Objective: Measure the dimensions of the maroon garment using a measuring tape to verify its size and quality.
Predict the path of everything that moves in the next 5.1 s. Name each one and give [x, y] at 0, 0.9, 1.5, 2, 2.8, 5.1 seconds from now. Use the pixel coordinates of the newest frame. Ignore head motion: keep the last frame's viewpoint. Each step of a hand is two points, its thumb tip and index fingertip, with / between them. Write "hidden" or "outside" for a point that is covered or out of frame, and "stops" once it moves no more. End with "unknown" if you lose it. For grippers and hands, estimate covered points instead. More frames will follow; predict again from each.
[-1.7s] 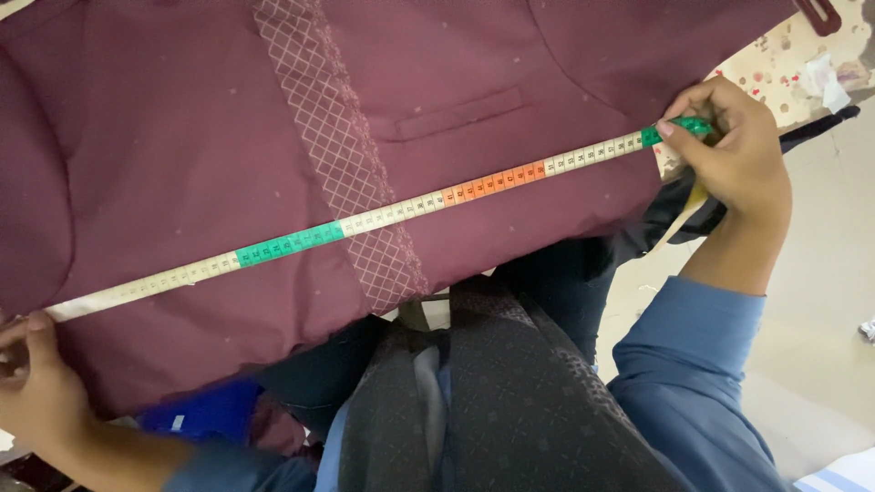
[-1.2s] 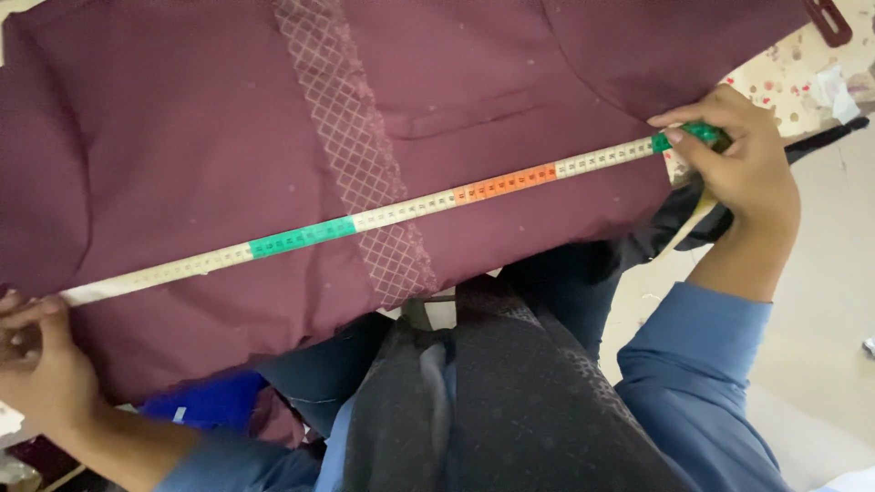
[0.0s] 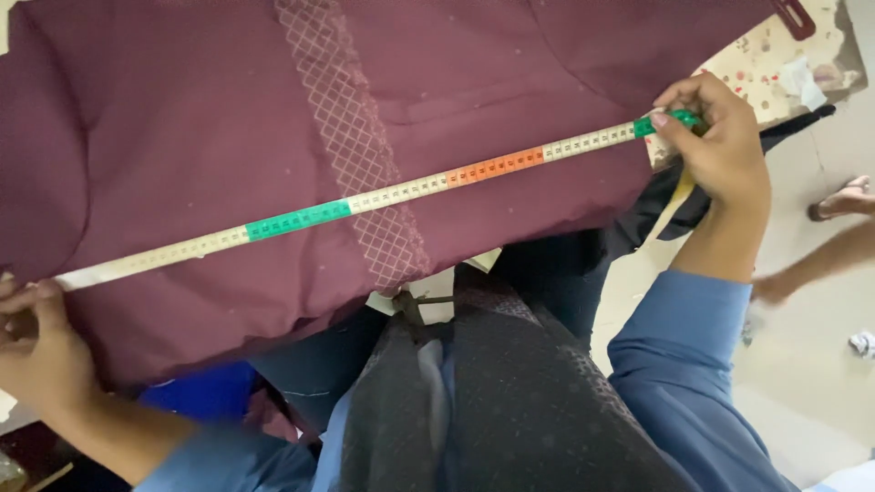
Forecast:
multicolored measuring tape: [401, 193] [400, 193] [394, 182] [381, 280] [516, 265] hidden
maroon short-sleeved shirt: [355, 137] [355, 137] [355, 137] [355, 137] [352, 157] [362, 134]
left hand: [44, 286]/[39, 287] [43, 287]/[40, 291] [32, 290]/[38, 307] [161, 452]/[150, 457] [342, 270]/[335, 264] [345, 255]/[329, 222]
right hand: [655, 113]/[661, 106] [650, 116]/[650, 105] [670, 80]/[666, 65] [585, 216]/[557, 178] [352, 200]/[342, 185] outside

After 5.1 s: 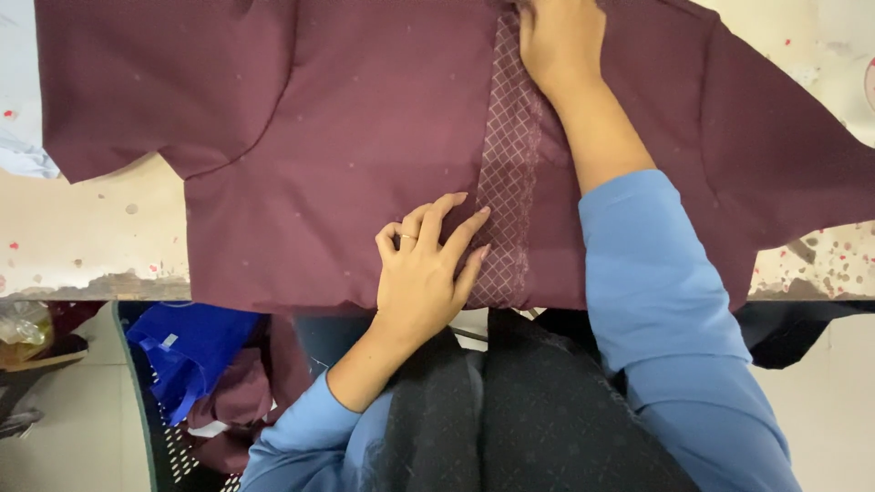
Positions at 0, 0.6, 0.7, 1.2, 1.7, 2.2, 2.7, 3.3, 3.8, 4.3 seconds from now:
multicolored measuring tape: hidden hidden hidden hidden hidden hidden hidden [426, 260] [426, 272] [423, 277]
maroon short-sleeved shirt: [499, 150] [497, 152] [494, 149] [494, 154] [494, 154] [500, 171] [498, 159] [503, 153] stops
left hand: [483, 247]/[483, 212] [550, 234]/[537, 171] [558, 252]/[531, 176] [533, 156]/[532, 92] [530, 169]/[506, 106] [508, 307]/[493, 238] [495, 307]/[485, 248] [368, 271]/[368, 260] [179, 172]/[176, 178] [177, 189]/[147, 164]
right hand: [532, 7]/[511, 1] [502, 27]/[502, 9] [500, 24]/[509, 3] [506, 25]/[502, 6] [507, 54]/[497, 39] [503, 49]/[503, 42] [215, 121]/[179, 102] [259, 115]/[212, 103] [234, 207]/[218, 198] [247, 208]/[209, 194]

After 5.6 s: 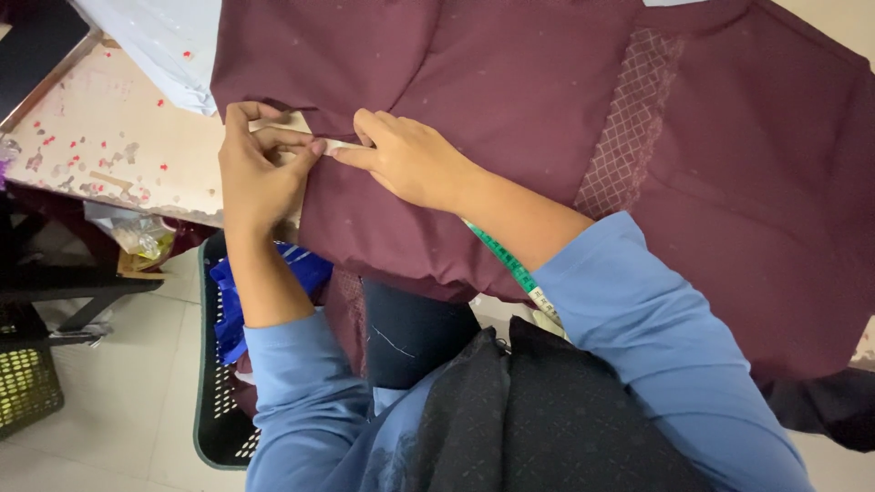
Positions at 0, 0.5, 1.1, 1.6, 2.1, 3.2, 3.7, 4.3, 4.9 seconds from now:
multicolored measuring tape: [509, 262] [508, 262] [541, 172] [566, 192] [571, 195] [667, 221] [663, 224] [659, 222] [667, 221]
left hand: [319, 144]/[277, 113] [320, 138]/[272, 115] [312, 131]/[270, 122] [317, 128]/[272, 124] [468, 169]/[465, 139] [659, 290]/[639, 197] [651, 290]/[633, 202] stops
right hand: [359, 155]/[341, 157] [371, 152]/[350, 154] [587, 197]/[558, 173] [621, 215]/[609, 201] [623, 218]/[607, 213] outside [874, 319]/outside [874, 321]/outside outside

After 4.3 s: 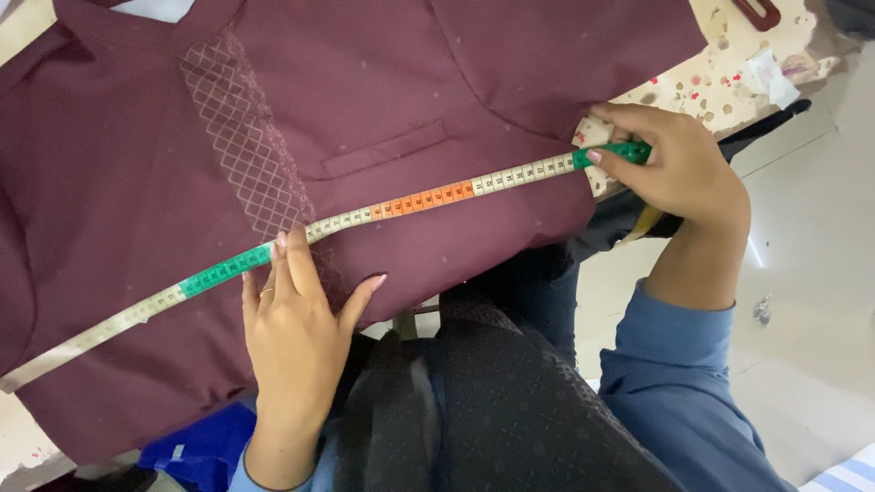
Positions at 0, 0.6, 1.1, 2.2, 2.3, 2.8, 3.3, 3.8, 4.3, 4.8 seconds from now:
right hand: [592, 157]/[588, 113] [590, 82]/[602, 87] [573, 132]/[584, 89] [599, 139]/[595, 132] [597, 138]/[588, 134] [593, 129]/[571, 122] [596, 132]/[601, 108] stops

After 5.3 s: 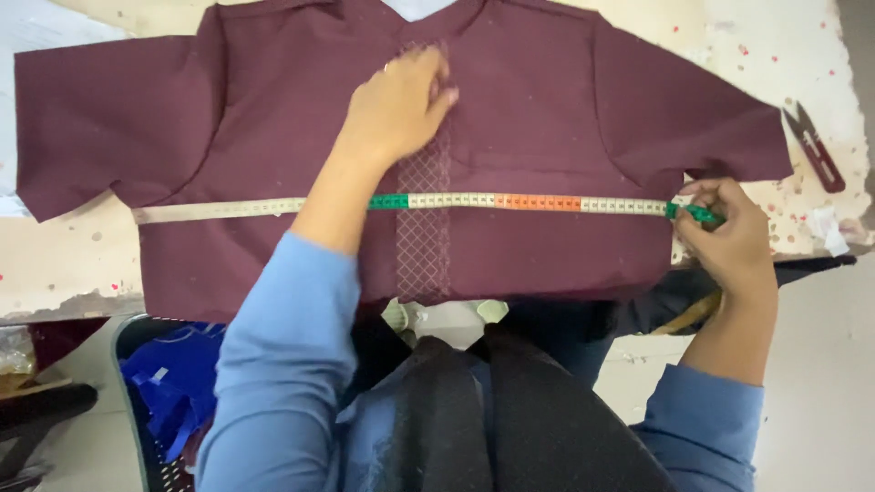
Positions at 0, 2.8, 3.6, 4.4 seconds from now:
multicolored measuring tape: [448, 200] [452, 318] [419, 275] [387, 330]
left hand: [451, 94]/[439, 80] [433, 328]/[420, 316] [411, 282]/[401, 284] [401, 333]/[391, 333]
right hand: [684, 216]/[685, 195] [634, 144]/[618, 110] [408, 86]/[398, 44] [378, 276]/[396, 273]

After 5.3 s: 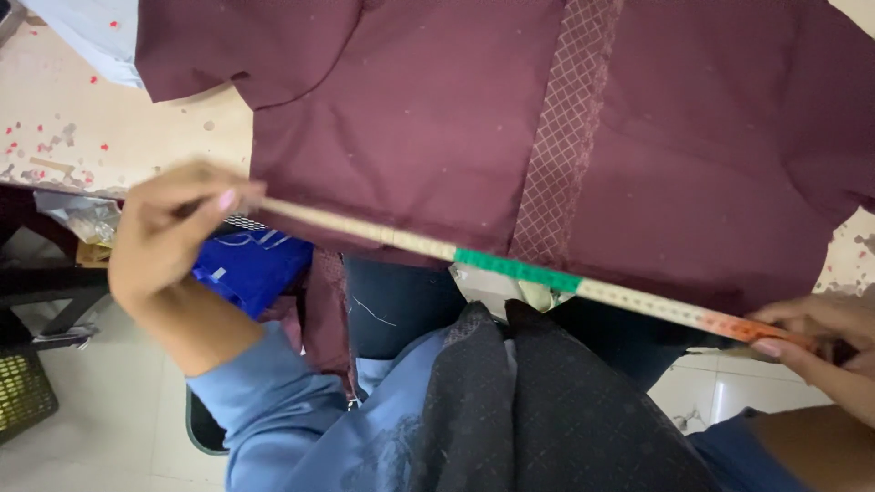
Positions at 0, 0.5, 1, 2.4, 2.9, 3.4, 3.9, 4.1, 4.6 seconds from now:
multicolored measuring tape: [574, 286] [575, 215] [584, 217] [588, 190] [593, 190] outside [666, 13] outside outside
left hand: [236, 197]/[260, 187] [281, 114]/[228, 92] [280, 117]/[256, 109] [288, 121]/[273, 126] [292, 133]/[274, 122] outside outside outside outside

